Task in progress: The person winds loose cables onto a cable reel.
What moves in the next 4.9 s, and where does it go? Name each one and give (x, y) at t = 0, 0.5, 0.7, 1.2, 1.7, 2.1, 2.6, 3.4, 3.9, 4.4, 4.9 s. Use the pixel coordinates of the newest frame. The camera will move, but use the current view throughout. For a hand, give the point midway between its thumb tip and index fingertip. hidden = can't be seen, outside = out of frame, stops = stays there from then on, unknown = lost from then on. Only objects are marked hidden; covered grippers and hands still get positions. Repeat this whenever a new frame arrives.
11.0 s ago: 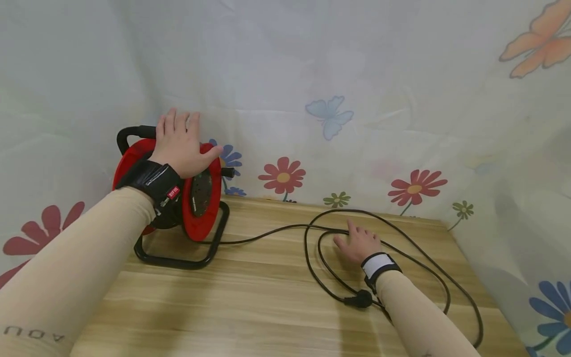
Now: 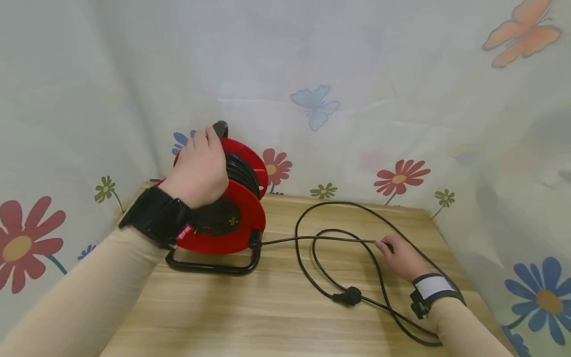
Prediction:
black power cable with plug: hidden (362, 242) (361, 242) (362, 240) (361, 240) (360, 239) (358, 242) (350, 244) (343, 244) (333, 244) (327, 243)

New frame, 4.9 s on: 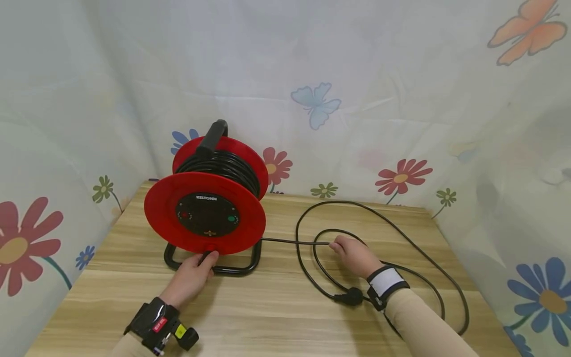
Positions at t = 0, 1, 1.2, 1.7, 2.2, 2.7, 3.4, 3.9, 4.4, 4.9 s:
black power cable with plug: (327, 243) (317, 241) (315, 241) (311, 240) (303, 238) (297, 239) (309, 240) (357, 239) (365, 243) (365, 245)
left hand: (221, 258) (209, 256) (205, 256) (193, 253) (181, 248) (174, 240) (170, 235) stops
right hand: (335, 245) (327, 244) (325, 243) (317, 242) (310, 241) (302, 241) (317, 243) (369, 244) (407, 247) (404, 248)

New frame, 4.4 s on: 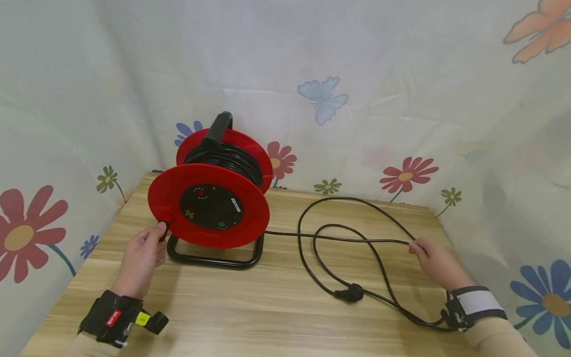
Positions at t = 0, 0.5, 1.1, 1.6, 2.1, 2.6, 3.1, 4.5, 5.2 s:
black power cable with plug: (368, 241) (368, 242) (366, 243) (366, 244) (365, 245) (364, 244) (363, 243) (349, 243) (341, 241)
left hand: (175, 228) (175, 228) (172, 223) (169, 219) (167, 210) (168, 207) (168, 203) (181, 191) (190, 188)
right hand: (410, 246) (407, 247) (399, 247) (393, 247) (385, 248) (381, 248) (375, 247) (354, 244) (346, 243)

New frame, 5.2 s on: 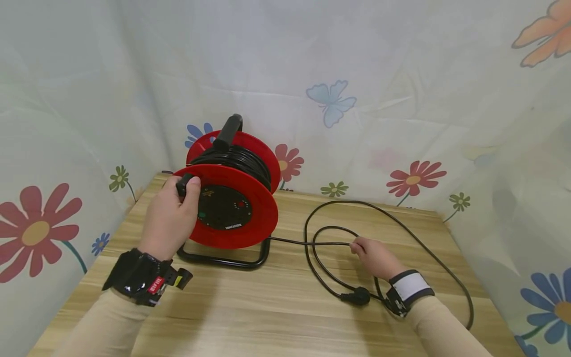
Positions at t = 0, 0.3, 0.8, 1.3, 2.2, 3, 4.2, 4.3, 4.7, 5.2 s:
black power cable with plug: (348, 244) (344, 243) (339, 243) (336, 243) (331, 241) (328, 241) (321, 239) (321, 239) (315, 238) (310, 239)
left hand: (201, 188) (205, 188) (213, 188) (218, 187) (228, 189) (235, 192) (248, 198) (249, 198) (256, 203) (264, 210)
right hand: (353, 246) (349, 245) (345, 244) (342, 245) (337, 243) (334, 243) (328, 241) (328, 241) (322, 241) (315, 240)

